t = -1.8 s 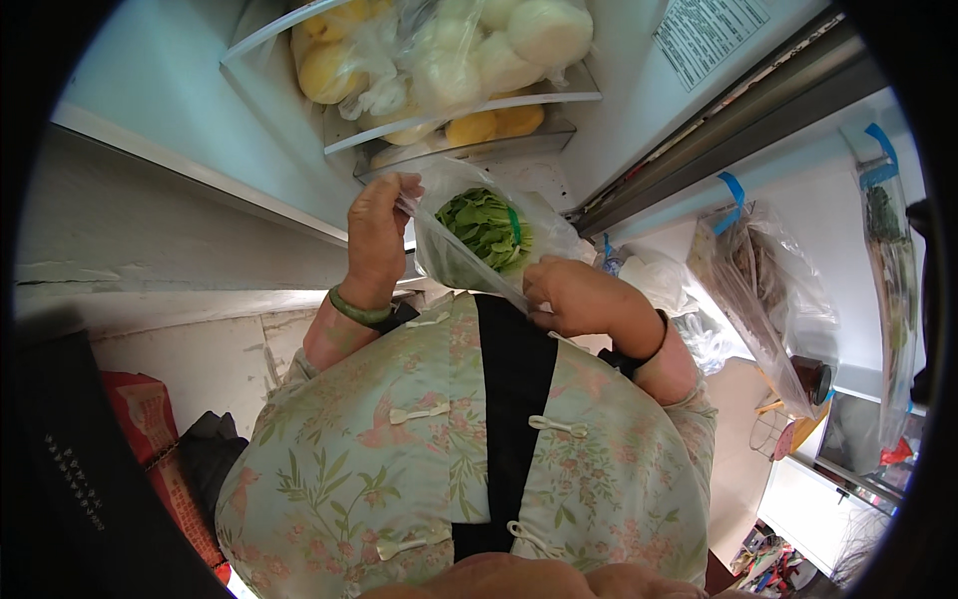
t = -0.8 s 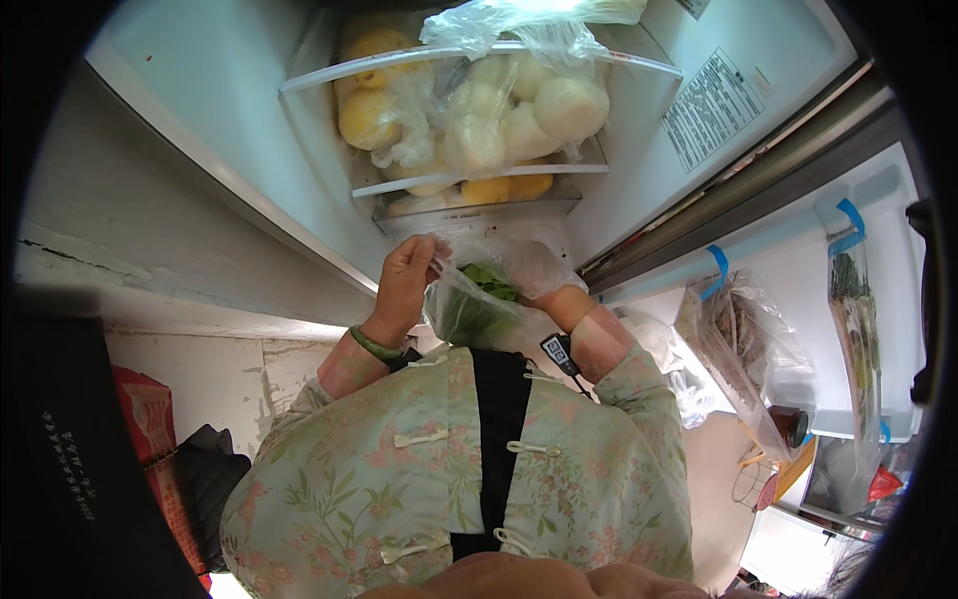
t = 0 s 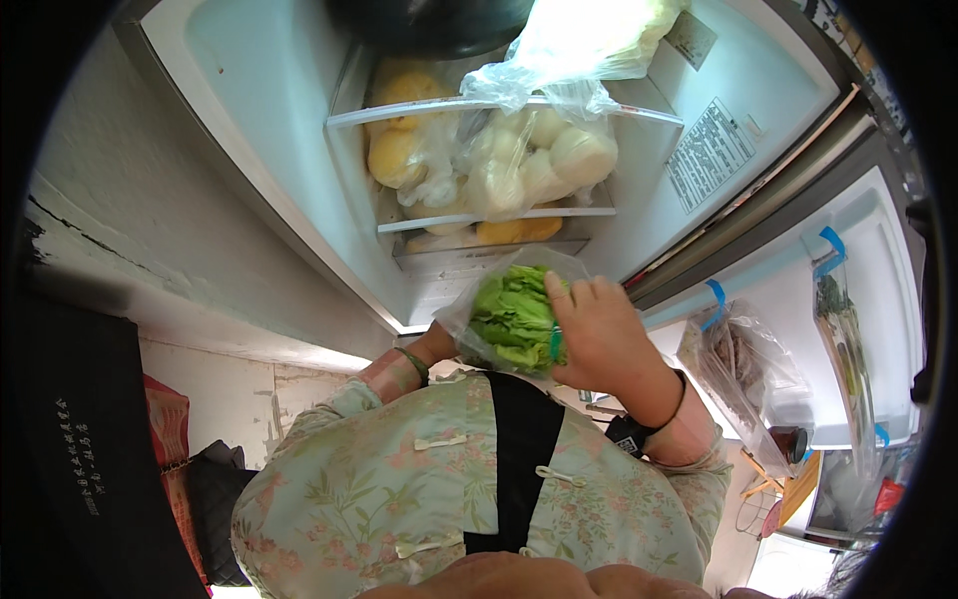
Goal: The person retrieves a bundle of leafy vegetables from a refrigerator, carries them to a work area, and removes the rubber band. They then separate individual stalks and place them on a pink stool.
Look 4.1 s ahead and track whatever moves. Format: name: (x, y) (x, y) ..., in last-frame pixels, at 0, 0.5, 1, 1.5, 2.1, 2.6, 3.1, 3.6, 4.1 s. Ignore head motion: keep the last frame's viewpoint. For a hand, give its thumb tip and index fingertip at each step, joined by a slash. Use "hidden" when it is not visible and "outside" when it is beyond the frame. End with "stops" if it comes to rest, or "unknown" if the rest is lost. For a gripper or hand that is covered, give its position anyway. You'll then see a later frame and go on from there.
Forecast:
banded bundle of leafy greens: (521, 317) (631, 281) (647, 322) (537, 232) (561, 244) (616, 321) (665, 416) (767, 511) (776, 506)
clear plastic bag of greens: (486, 311) (495, 298) (392, 235) (421, 155) (480, 133) (486, 140) (486, 125) (520, 152) (520, 152)
silver refrigerator door: (790, 337) (790, 337) (790, 337) (790, 337) (790, 337) (790, 337) (790, 337) (790, 337) (793, 419)
left hand: (491, 336)/(494, 300) (467, 307)/(474, 300) (303, 258)/(331, 232) (365, 193)/(349, 174) (442, 152)/(441, 123) (467, 116)/(451, 105) (459, 137)/(444, 110) (690, 365)/(719, 350) (707, 375)/(702, 349)
right hand: (568, 355)/(562, 276) (644, 356)/(653, 291) (651, 363)/(636, 323) (542, 277)/(522, 240) (556, 289)/(544, 260) (600, 382)/(609, 335) (661, 477)/(669, 409) (751, 527)/(767, 491) (761, 527)/(767, 501)

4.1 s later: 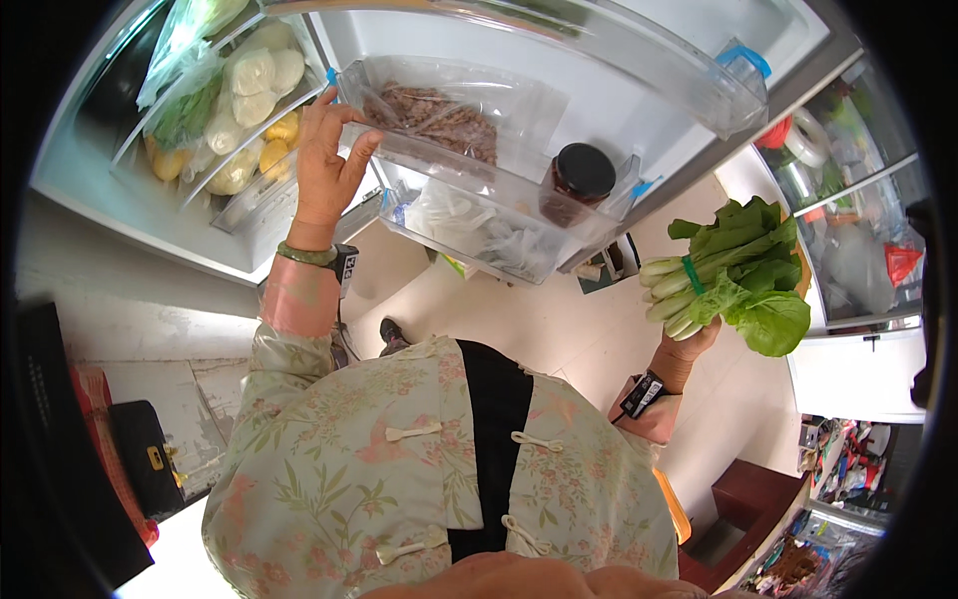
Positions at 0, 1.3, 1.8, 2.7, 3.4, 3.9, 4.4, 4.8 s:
banded bundle of leafy greens: (721, 276) hidden (485, 219) (710, 277) (766, 356) (789, 346) (826, 322) (837, 314)
silver refrigerator door: (546, 105) (509, 120) (184, 209) (204, 171) (204, 171) hidden hidden hidden
left hand: (383, 133)/(362, 118) (464, 396)/(421, 350) (275, 372)/(278, 371) (328, 236)/(332, 232) (677, 205)/(679, 211) (787, 292)/(776, 300) (824, 318)/(815, 325) (832, 318)/(829, 325)

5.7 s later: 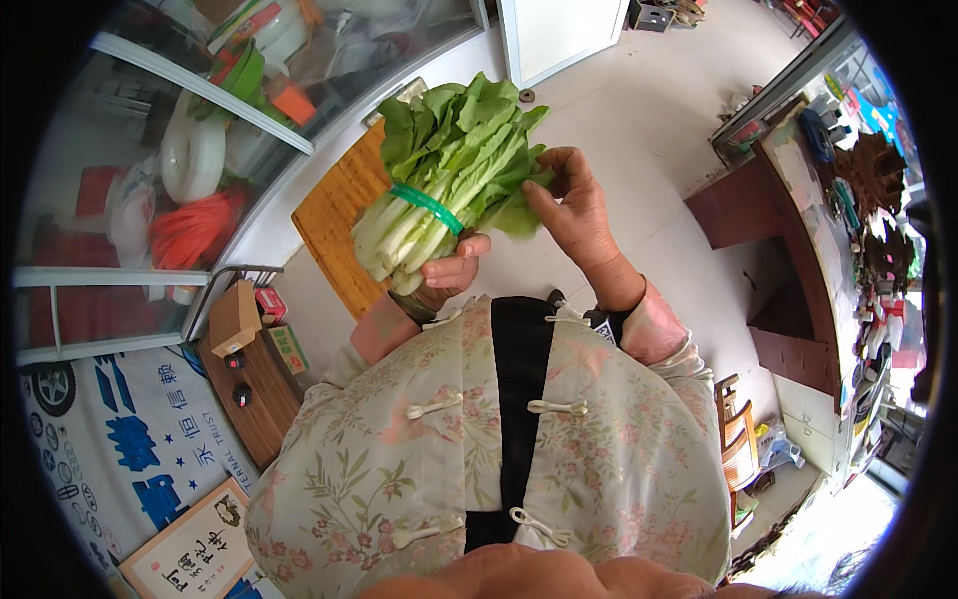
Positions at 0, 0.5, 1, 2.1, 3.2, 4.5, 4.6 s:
banded bundle of leafy greens: (445, 180) (468, 163) (503, 138) (354, 265) (429, 400) (540, 67) (548, 60)
small loose green leaf: hidden hidden (448, 206) (491, 261) hidden hidden hidden
left hand: (432, 210)/(470, 222) (435, 172)/(477, 164) (420, 210)/(428, 203) (366, 298)/(383, 281) (438, 406)/(459, 399) (516, 98)/(526, 96) (521, 89)/(537, 89)
right hand: (528, 186)/(541, 164) (525, 196)/(526, 154) (566, 152)/(518, 158) (550, 204)/(550, 211) (521, 301)/(518, 294) (591, 94)/(554, 89) (596, 88)/(560, 84)

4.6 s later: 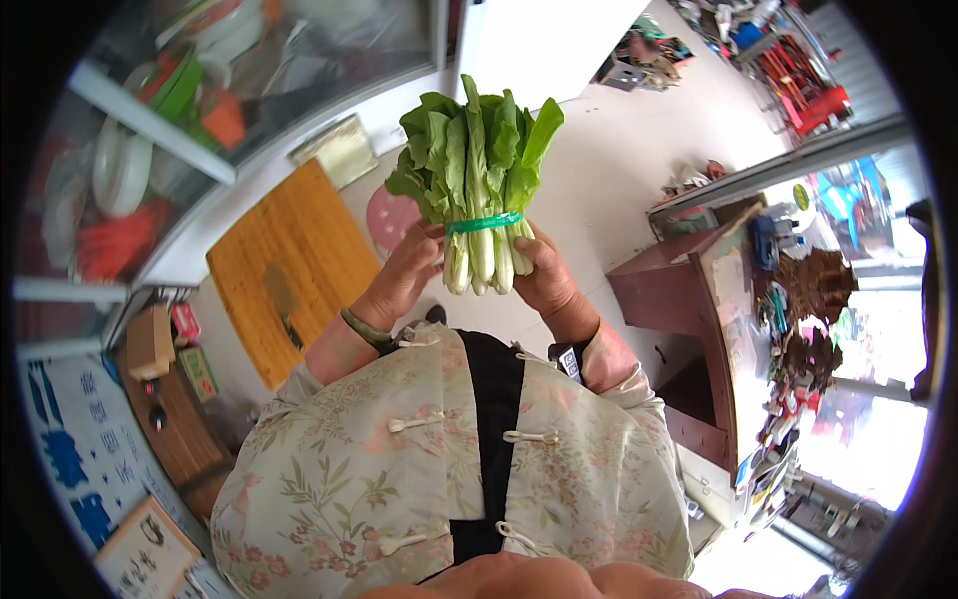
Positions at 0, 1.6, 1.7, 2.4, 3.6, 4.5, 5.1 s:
banded bundle of leafy greens: (477, 187) (710, 49) (717, 50) (743, 47) (805, 102) (847, 178) (864, 243)
left hand: (433, 241)/(459, 214) (697, 53)/(709, 62) (711, 68)/(720, 58) (731, 55)/(739, 52) (789, 102)/(798, 104) (842, 175)/(844, 175) (861, 238)/(863, 239)
right hand: (523, 242)/(487, 212) (720, 68)/(721, 65) (723, 69)/(723, 66) (749, 57)/(750, 55) (809, 108)/(811, 108) (844, 179)/(845, 180) (860, 241)/(861, 241)

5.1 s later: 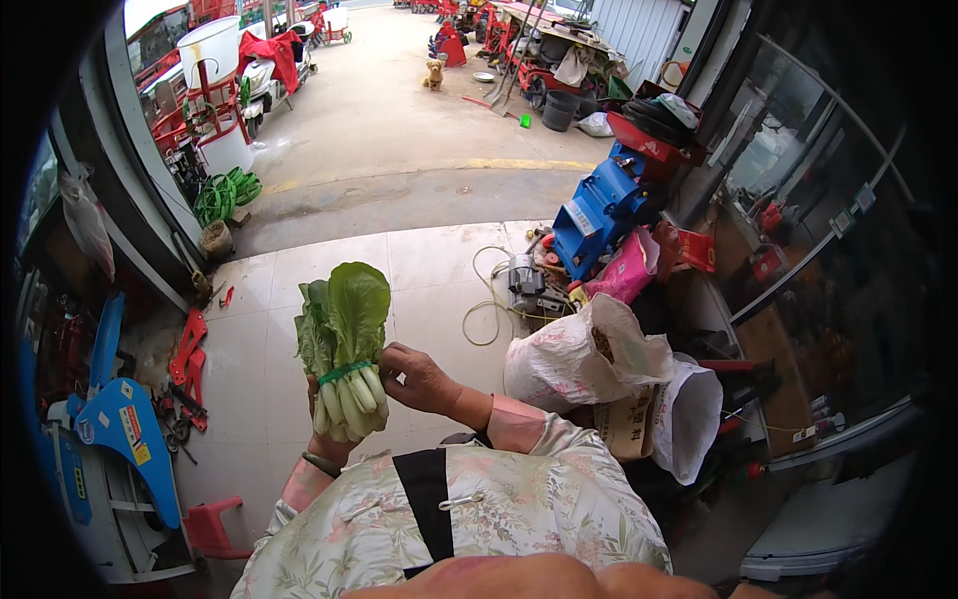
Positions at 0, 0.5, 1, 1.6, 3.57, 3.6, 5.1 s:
banded bundle of leafy greens: (344, 349) (388, 197) (438, 119) (489, 86) (619, 78) (620, 78) (662, 86)
left hand: (352, 381)/(363, 376) (361, 213)/(394, 215) (416, 121)/(440, 129) (474, 84)/(490, 91) (612, 74)/(618, 78) (613, 74)/(619, 78) (657, 82)/(662, 85)
right hand: (386, 378)/(384, 373) (412, 212)/(413, 206) (448, 131)/(450, 128) (496, 92)/(498, 92) (656, 104)/(655, 105) (657, 104)/(657, 105) (678, 99)/(679, 99)

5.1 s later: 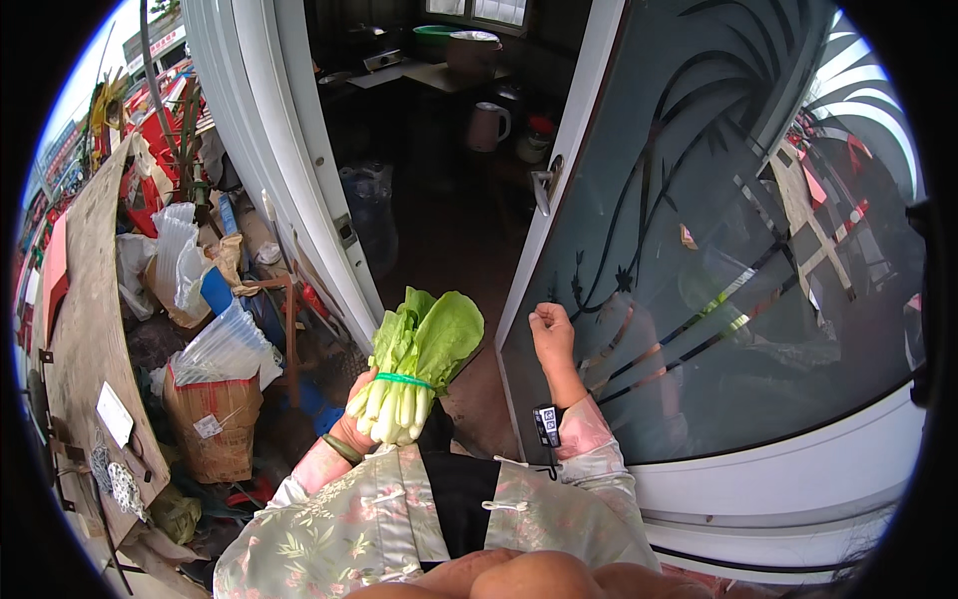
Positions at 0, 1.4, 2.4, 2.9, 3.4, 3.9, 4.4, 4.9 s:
banded bundle of leafy greens: (412, 365) (352, 144) (317, 98) hidden hidden hidden hidden hidden
left hand: (374, 364)/(407, 369) (336, 160)/(355, 148) (307, 105)/(317, 101) unknown
right hand: (534, 316)/(541, 309) (512, 128)/(512, 129) (436, 53)/(438, 55) (430, 36)/(438, 35) (432, 30)/(439, 27) stops

